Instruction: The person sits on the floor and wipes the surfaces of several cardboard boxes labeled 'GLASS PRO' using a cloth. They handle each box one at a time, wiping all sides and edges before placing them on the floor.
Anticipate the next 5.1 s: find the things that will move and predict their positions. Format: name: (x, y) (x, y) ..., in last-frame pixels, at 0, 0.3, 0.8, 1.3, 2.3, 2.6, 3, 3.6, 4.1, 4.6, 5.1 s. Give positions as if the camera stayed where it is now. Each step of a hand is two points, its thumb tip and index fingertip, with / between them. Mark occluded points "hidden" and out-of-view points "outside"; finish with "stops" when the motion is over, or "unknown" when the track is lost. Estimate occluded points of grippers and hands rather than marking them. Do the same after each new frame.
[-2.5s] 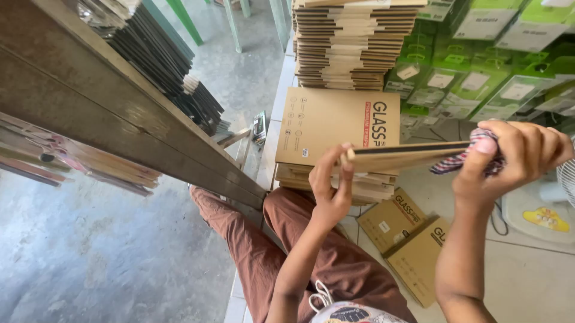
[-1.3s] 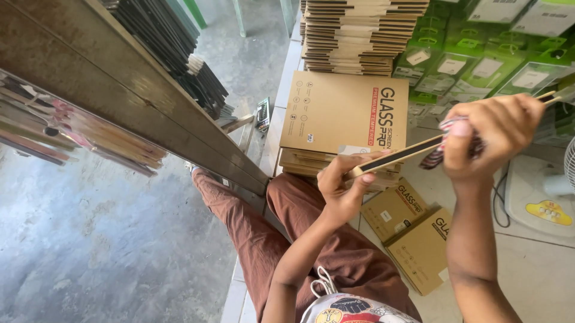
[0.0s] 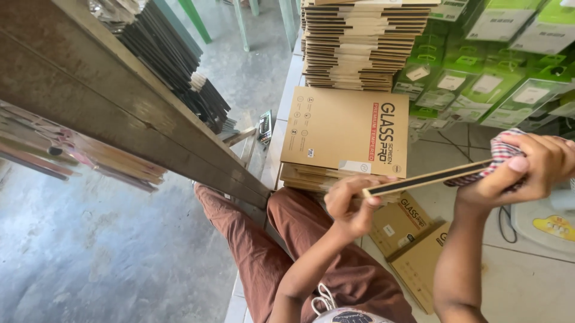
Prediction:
flat brown GLASS PRO cardboard box: (472, 170) (471, 186) (472, 190) (468, 197) (470, 193) (471, 191) (466, 183) (417, 160) (410, 143) (411, 147) (389, 143)
red, white and dark checkered cloth: (499, 157) (441, 201) (460, 208) (492, 205) (472, 203) (527, 188) (452, 194) (441, 152) (382, 166) (366, 165) (364, 149)
left hand: (382, 194)/(377, 187) (416, 212)/(412, 203) (437, 225)/(430, 214) (423, 211)/(413, 203) (422, 205)/(433, 197) (419, 206)/(412, 196) (389, 213)/(405, 196) (326, 178)/(338, 175) (323, 160)/(334, 164) (320, 166)/(334, 173) (306, 166)/(324, 170)
right hand: (519, 159)/(501, 143) (444, 216)/(434, 190) (465, 220)/(452, 198) (506, 212)/(491, 195) (459, 224)/(472, 187) (523, 210)/(531, 171) (430, 214)/(442, 181) (418, 154)/(431, 132) (360, 177)/(359, 166) (362, 181)/(362, 159) (351, 150)/(360, 137)

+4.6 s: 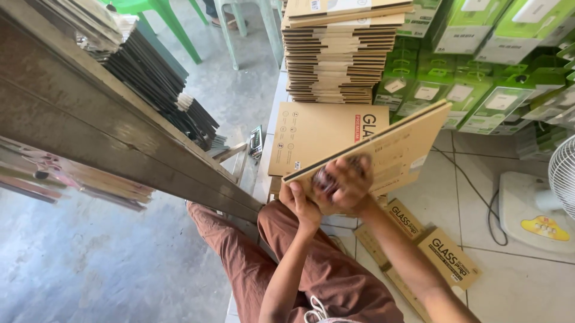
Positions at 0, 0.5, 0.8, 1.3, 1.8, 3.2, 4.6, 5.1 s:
flat brown GLASS PRO cardboard box: (373, 159) (354, 156) (351, 162) (339, 143) (337, 141) (347, 146) (338, 147) (333, 140)
red, white and dark checkered cloth: (334, 178) (332, 163) (363, 180) (382, 142) (334, 172) (377, 130) (360, 124) (333, 143)
left hand: (291, 182)/(305, 187) (279, 182)/(297, 185) (289, 182)/(303, 182) (258, 185)/(275, 189) (274, 191)/(289, 194) (304, 220)/(313, 204) (285, 215)/(309, 187) (275, 185)/(294, 185)
right hand: (332, 194)/(330, 172) (321, 165)/(329, 152) (359, 176)/(383, 164) (383, 134)/(411, 126) (319, 177)/(338, 148) (381, 123)/(394, 107) (356, 128)/(382, 92) (316, 162)/(310, 140)

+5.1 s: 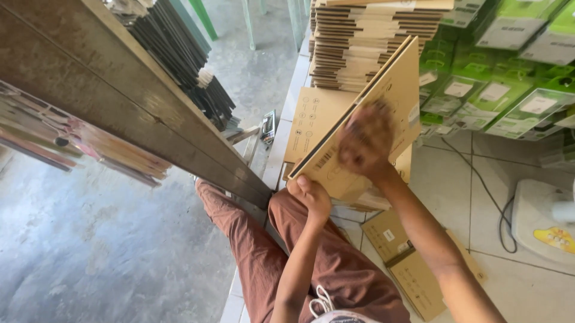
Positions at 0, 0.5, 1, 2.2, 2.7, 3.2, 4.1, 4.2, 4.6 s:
flat brown GLASS PRO cardboard box: (364, 130) (362, 135) (369, 119) (379, 123) (357, 130) (366, 144) (357, 143) (361, 139) (361, 135)
red, white and dark checkered cloth: (362, 133) (369, 116) (362, 163) (391, 98) (365, 179) (380, 132) (363, 174) (347, 204) (378, 98)
left hand: (299, 173)/(316, 174) (303, 178)/(315, 188) (325, 172)/(333, 181) (373, 188)/(373, 167) (358, 201)/(350, 179) (363, 227)/(359, 203) (337, 241)/(342, 202) (334, 230)/(340, 195) (333, 225)/(342, 186)
right hand: (342, 151)/(338, 128) (362, 110)/(356, 103) (352, 174)/(361, 146) (382, 108)/(399, 68) (361, 176)/(370, 156) (377, 120)/(386, 107) (366, 179)/(376, 153) (341, 230)/(342, 197) (377, 105)/(386, 72)

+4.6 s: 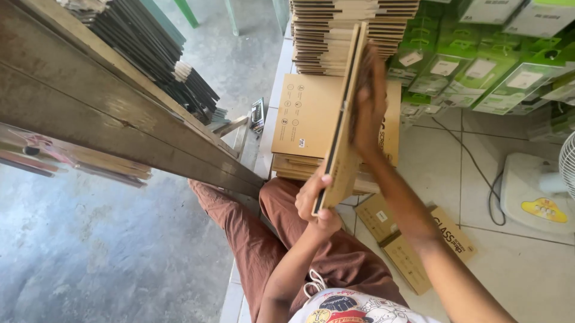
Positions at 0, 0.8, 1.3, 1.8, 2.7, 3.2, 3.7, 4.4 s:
flat brown GLASS PRO cardboard box: (348, 121) (348, 129) (341, 134) (341, 143) (335, 123) (352, 129) (358, 141) (331, 132)
red, white and dark checkered cloth: (365, 81) (348, 80) (349, 98) (361, 129) (361, 177) (368, 130) (369, 97) (394, 151)
left hand: (323, 214)/(331, 174) (264, 193)/(281, 167) (278, 214)/(294, 176) (267, 198)/(287, 168) (209, 183)/(216, 162) (230, 179)/(236, 159) (247, 177)/(259, 162) (227, 189)/(238, 172)
right hand: (364, 88)/(372, 52) (339, 83)/(351, 41) (344, 101)/(360, 65) (359, 129)/(374, 106) (336, 174)/(346, 150) (338, 129)/(346, 104) (349, 88)/(359, 58) (393, 141)/(411, 125)

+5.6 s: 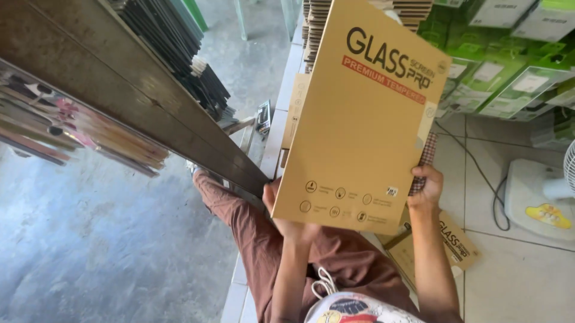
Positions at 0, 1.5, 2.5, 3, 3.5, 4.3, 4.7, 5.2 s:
flat brown GLASS PRO cardboard box: (361, 121) (367, 134) (379, 156) (382, 169) (363, 164) (380, 162) (395, 183) (374, 166)
red, white and dark checkered cloth: (424, 163) (331, 191) (349, 132) (360, 129) (323, 139) (352, 142) (373, 132) (371, 170)
left hand: (271, 189)/(288, 187) (313, 182)/(312, 161) (345, 211)/(345, 171) (333, 217)/(320, 167) (320, 221)/(308, 179) (344, 202)/(333, 170) (328, 196)/(328, 175) (311, 185)/(316, 171)
right hand: (416, 173)/(415, 146) (334, 173)/(327, 151) (334, 138)/(331, 121) (357, 133)/(346, 120) (309, 149)/(301, 128) (346, 144)/(347, 121) (353, 134)/(359, 108) (351, 165)/(358, 145)

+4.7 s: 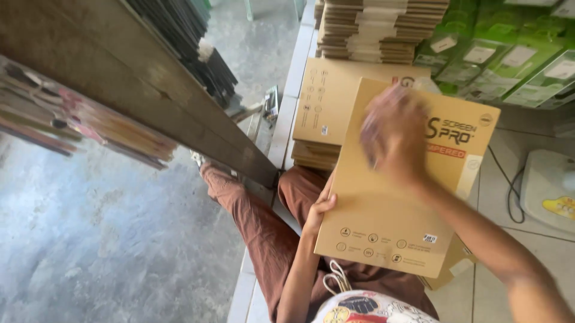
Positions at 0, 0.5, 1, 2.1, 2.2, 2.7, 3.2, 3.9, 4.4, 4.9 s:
flat brown GLASS PRO cardboard box: (404, 178) (382, 159) (356, 144) (380, 156) (382, 158) (382, 144) (407, 138) (399, 146) (382, 128) (360, 119)
red, white and dark checkered cloth: (385, 126) (382, 166) (397, 196) (327, 139) (330, 137) (355, 200) (448, 166) (365, 217) (385, 201) (364, 194)
left hand: (334, 191)/(334, 169) (316, 179)/(321, 164) (298, 164)/(305, 154) (330, 182)/(324, 160) (325, 183)/(320, 161) (328, 176)/(323, 152) (340, 183)/(334, 155) (332, 181)/(326, 160) (319, 163)/(313, 142) (307, 167)/(304, 150)
right hand: (363, 128)/(370, 101) (361, 161)/(369, 139) (374, 199)/(383, 179) (312, 141)/(308, 119) (320, 150)/(307, 129) (339, 212)/(335, 192) (436, 162)/(455, 136) (354, 223)/(355, 195) (367, 200)/(377, 181) (348, 194)/(355, 169)

